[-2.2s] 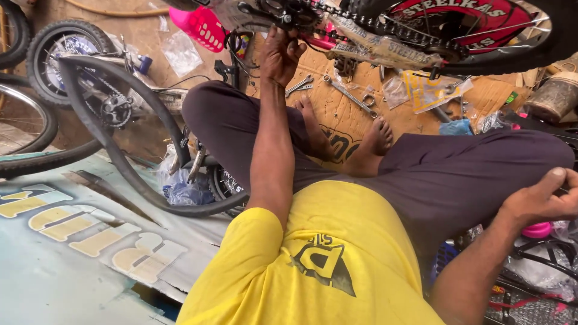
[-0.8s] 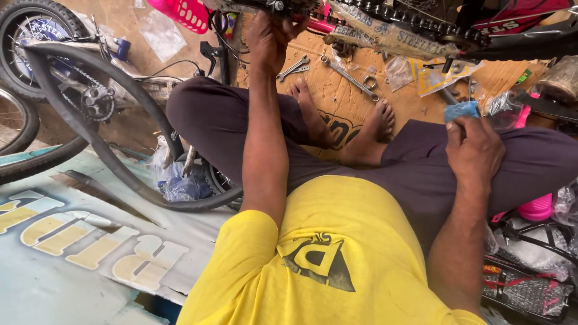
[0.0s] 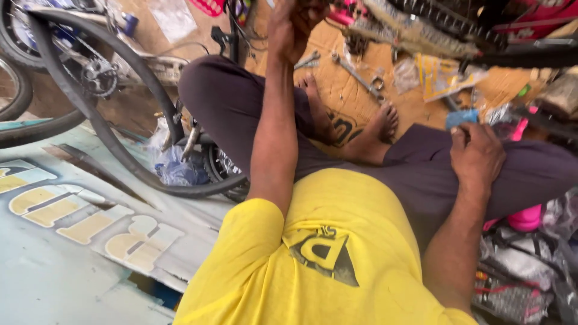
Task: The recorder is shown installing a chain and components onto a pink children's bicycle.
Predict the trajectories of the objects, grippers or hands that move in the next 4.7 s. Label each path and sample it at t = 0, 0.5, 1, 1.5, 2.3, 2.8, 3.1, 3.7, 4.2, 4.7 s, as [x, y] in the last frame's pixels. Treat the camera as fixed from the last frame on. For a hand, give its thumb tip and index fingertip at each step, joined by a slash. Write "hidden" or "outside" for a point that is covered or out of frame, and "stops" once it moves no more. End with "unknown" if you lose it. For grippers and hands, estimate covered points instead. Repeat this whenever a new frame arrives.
pink children's bicycle with fat tyres: [361, 11] [360, 11] outside stops
left hand: outside/[306, 4] outside/[302, 5] [381, 49]/[386, 48] [429, 88]/[437, 83] [379, 96]/[376, 86] [393, 83]/[391, 72] [389, 78]/[383, 71] [381, 78]/[376, 73] [375, 78]/[373, 70] [368, 76]/[364, 68]
right hand: [456, 133]/[461, 132] [453, 130]/[459, 129] [453, 103]/[432, 104] [561, 187]/[540, 180] outside [450, 97]/[449, 90] [459, 78]/[456, 76] [408, 120]/[409, 118] unknown

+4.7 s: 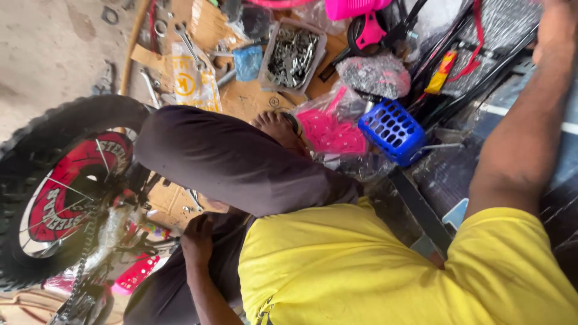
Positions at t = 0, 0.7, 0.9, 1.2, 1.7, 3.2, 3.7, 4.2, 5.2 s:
bubble-wrapped black luggage rack: [492, 41] [433, 33] [436, 28] [465, 43] [487, 41] [456, 48] [456, 48] [456, 48] hidden
left hand: [208, 219]/[204, 214] [201, 221]/[197, 219] [200, 221]/[196, 220] [196, 218]/[193, 214] [201, 216]/[198, 215] [201, 226]/[197, 224] [200, 230]/[195, 224] [213, 224]/[207, 221] [96, 320]/[96, 311]
right hand: [522, 14]/[538, 9] [388, 11]/outside [394, 8]/outside outside outside unknown

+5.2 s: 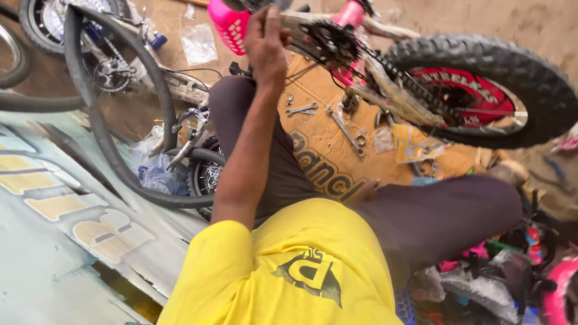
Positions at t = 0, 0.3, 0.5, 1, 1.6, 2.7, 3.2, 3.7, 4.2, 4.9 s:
black chain guard with colourful STEELKAS print: hidden [413, 120] [314, 81] [295, 62] [327, 59] [333, 45] [347, 63] [338, 62] stops
left hand: [274, 14]/[279, 11] [274, 29]/[287, 19] [255, 40]/[283, 24] [239, 35]/[248, 21] [256, 39]/[270, 42] [288, 45]/[300, 47] [316, 61]/[324, 56] [303, 62]/[313, 54] [304, 64]/[311, 58] [308, 66]/[316, 59]

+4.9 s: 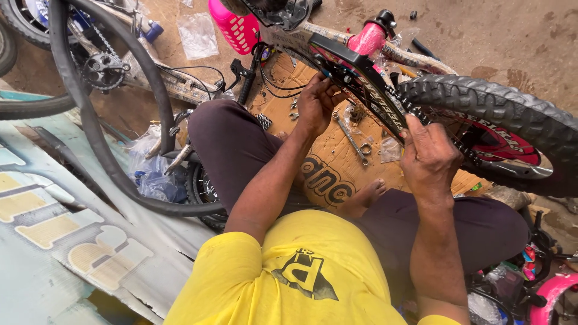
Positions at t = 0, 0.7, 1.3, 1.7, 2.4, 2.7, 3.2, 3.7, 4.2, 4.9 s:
left hand: [325, 78]/[334, 72] [330, 75]/[341, 62] [319, 66]/[329, 54] [319, 68]/[326, 54] [312, 64]/[326, 67] [313, 61]/[327, 63] [312, 59]/[317, 46] [315, 60]/[321, 43] [317, 59]/[323, 42] [311, 53]/[319, 51]
right hand: [404, 133]/[407, 116] [412, 131]/[414, 117] [411, 132]/[415, 118] [407, 134]/[411, 119] [396, 139]/[402, 131] [391, 141]/[399, 134] [392, 156]/[400, 145] [399, 156]/[400, 159] [404, 155]/[413, 150] [413, 161]/[418, 158]

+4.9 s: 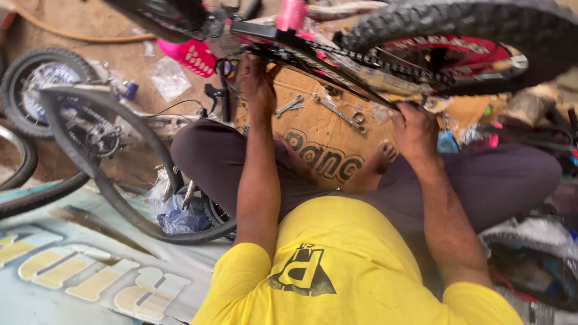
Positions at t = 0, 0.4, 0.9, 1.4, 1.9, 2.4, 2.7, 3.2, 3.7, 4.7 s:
black chain guard with colourful STEELKAS print: [312, 61] [313, 63] [299, 78] [305, 72] [302, 74] [312, 63] [322, 56] [319, 60] [332, 63] [322, 62]
left hand: [252, 54]/[259, 49] [251, 54]/[260, 47] [247, 56]/[258, 48] [244, 57]/[255, 47] [245, 59]/[257, 48] [254, 56]/[257, 43] [261, 56]/[266, 49] [263, 56]/[264, 45] [264, 59]/[268, 46] [254, 63]/[261, 49]
right hand: [392, 109]/[397, 105] [397, 110]/[404, 102] [375, 144]/[380, 142] [387, 119]/[392, 115] [389, 120]/[395, 116] [395, 116]/[400, 113] [415, 107]/[416, 98] [398, 109]/[405, 104] [412, 100]/[417, 94] [400, 106]/[402, 100]

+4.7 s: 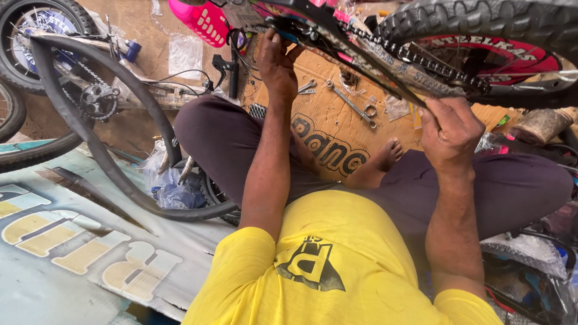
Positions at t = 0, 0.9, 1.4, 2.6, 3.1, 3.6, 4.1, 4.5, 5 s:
black chain guard with colourful STEELKAS print: [348, 47] [317, 51] [336, 45] [355, 44] [364, 43] [367, 44] [367, 41] [373, 44] [373, 42]
left hand: [271, 38]/[281, 23] [244, 8]/outside [256, 38]/[262, 22] [290, 34]/[298, 17] [303, 36]/[308, 22] [306, 38]/[308, 29] [305, 39]/[310, 26] [304, 38]/[310, 18] [308, 37]/[310, 19]
right hand: [424, 106]/[428, 100] [394, 113]/[396, 110] [440, 96]/[446, 95] [444, 104]/[453, 98] [451, 103]/[460, 96] [451, 102]/[461, 95] [454, 103]/[461, 95] [455, 106]/[463, 98] [461, 108]/[465, 95]

